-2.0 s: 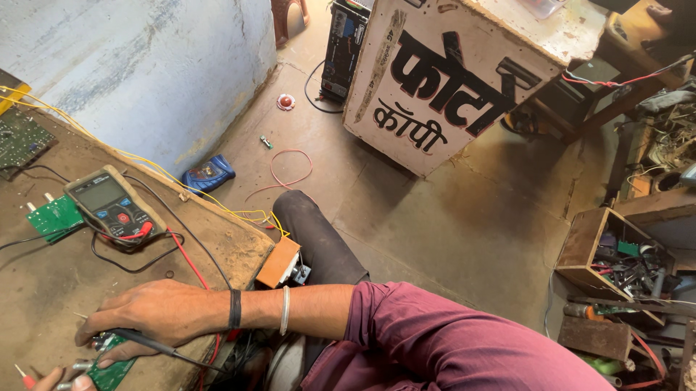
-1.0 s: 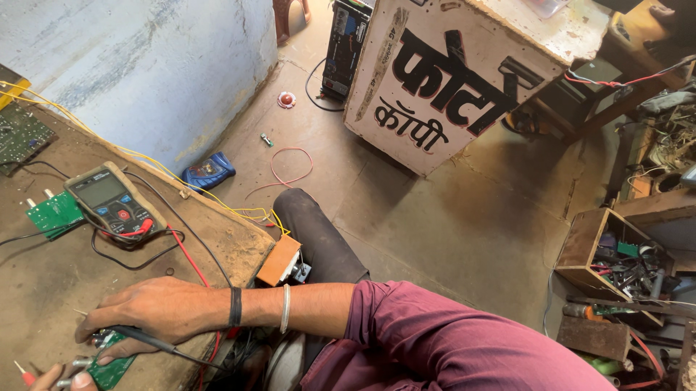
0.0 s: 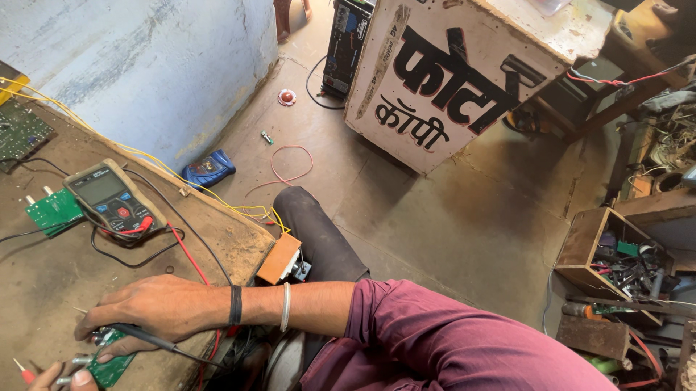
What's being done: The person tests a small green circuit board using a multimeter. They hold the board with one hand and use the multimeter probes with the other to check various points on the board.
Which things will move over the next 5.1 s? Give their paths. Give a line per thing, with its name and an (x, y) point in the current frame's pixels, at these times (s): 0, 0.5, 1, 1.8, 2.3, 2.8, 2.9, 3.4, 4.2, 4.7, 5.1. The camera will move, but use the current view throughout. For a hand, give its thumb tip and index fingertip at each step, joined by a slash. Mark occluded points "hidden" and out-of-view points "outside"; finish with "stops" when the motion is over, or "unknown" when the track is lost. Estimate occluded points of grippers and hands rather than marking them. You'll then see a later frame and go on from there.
red multimeter probe: (28, 376) (28, 377) (29, 376) (35, 385) (38, 386) (45, 390) outside outside (47, 390) (45, 388) (41, 387)
left hand: (79, 358)/(54, 358) (79, 356)/(53, 355) (80, 357)/(59, 356) (82, 368)/(63, 366) (82, 370)/(65, 370) (84, 373)/(66, 372) (84, 377)/(63, 376) (84, 373)/(64, 374) (86, 371)/(67, 371) (86, 371)/(68, 370) (83, 366)/(64, 366)

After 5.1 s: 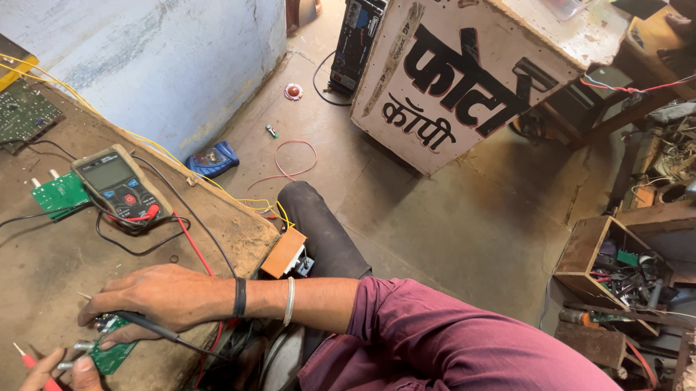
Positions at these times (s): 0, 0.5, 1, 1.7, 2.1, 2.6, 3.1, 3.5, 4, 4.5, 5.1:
small green circuit board: (111, 344) (112, 342) (90, 342) (46, 346) (63, 351) (66, 362) (69, 368) (68, 367) (72, 366) (62, 364) (123, 338)
red multimeter probe: (39, 373) (41, 370) (50, 388) outside outside outside (37, 390) (34, 385) (35, 385) outside (90, 367)
black multimeter probe: (140, 320) (141, 318) (136, 323) (103, 328) (115, 309) (114, 313) (107, 334) (105, 336) (111, 335) (110, 329) (158, 319)
left hand: (82, 354)/(62, 353) (85, 357)/(66, 357) (86, 366)/(61, 364) (69, 360)/(16, 363) (51, 373)/(14, 371) (61, 382)/(20, 376) (67, 363)/(38, 369) (63, 359)/(33, 367) (63, 360)/(37, 369) (42, 376)/(15, 383) (118, 344)/(106, 347)
right hand: (108, 350)/(92, 323) (110, 348)/(95, 321) (101, 344)/(74, 321) (83, 354)/(33, 332) (81, 326)/(58, 305) (79, 330)/(56, 311) (75, 352)/(55, 338) (69, 349)/(55, 341) (73, 345)/(60, 339) (68, 339)/(45, 335) (118, 317)/(106, 314)

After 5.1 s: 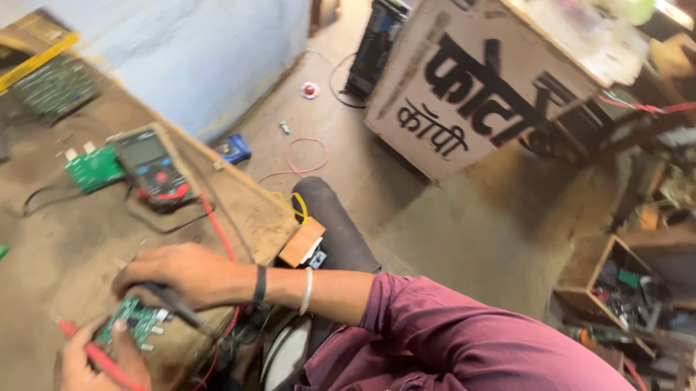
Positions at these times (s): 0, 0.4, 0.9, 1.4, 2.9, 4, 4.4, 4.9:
small green circuit board: (133, 323) (115, 345) (109, 346) (104, 348) (101, 344) (86, 336) (90, 336) (90, 342)
red multimeter probe: (92, 352) (35, 354) (33, 354) (36, 378) (33, 380) (40, 383) (47, 379) (11, 369)
black multimeter probe: (174, 303) (147, 320) (143, 321) (141, 321) (139, 319) (139, 307) stops
left hand: (123, 331)/(109, 334) (89, 341)/(76, 338) (75, 344)/(70, 335) (69, 363)/(60, 357) (70, 368)/(54, 360) (100, 353)/(46, 347) (111, 353)/(55, 347) (91, 344)/(60, 338)
right hand: (136, 297)/(125, 293) (117, 322)/(104, 316) (113, 323)/(102, 314) (115, 323)/(99, 316) (109, 313)/(95, 308) (103, 305)/(93, 296) (107, 301)/(94, 291) (110, 307)/(101, 300)

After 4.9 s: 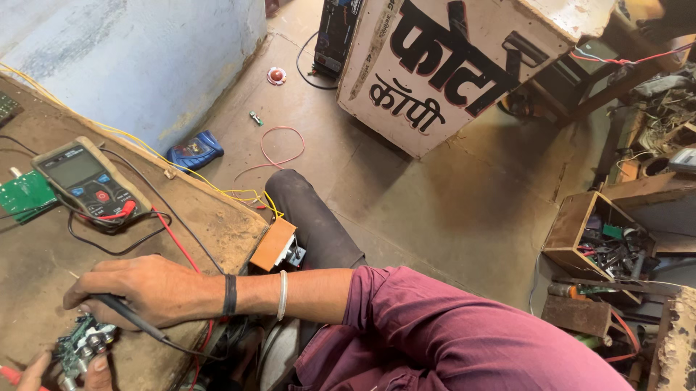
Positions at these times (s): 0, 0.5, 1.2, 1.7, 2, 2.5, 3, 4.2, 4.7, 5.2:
small green circuit board: (84, 344) (83, 346) (85, 346) (85, 344) (79, 351) (54, 349) (14, 368) (28, 366) outside (18, 358)
red multimeter probe: (13, 377) (11, 377) (17, 376) (20, 374) (32, 387) outside outside outside outside outside
black multimeter probe: (125, 311) (123, 312) (125, 311) (123, 309) (122, 315) (114, 314) (86, 325) (88, 322) (80, 330) (78, 321)
left hand: (90, 344)/(58, 341) (93, 340)/(66, 337) (93, 343)/(73, 340) (87, 343)/(74, 341) (72, 360)/(60, 358) (52, 367)/(16, 372) (1, 383)/outside (14, 376)/outside outside (22, 368)/outside
right hand: (90, 313)/(79, 306) (88, 313)/(77, 307) (89, 312)/(79, 306) (89, 311)/(78, 305) (76, 326)/(70, 312) (64, 338)/(52, 319) (37, 356)/(19, 326) (32, 339)/(11, 323) (33, 360)/(8, 329) (30, 330)/(5, 320)

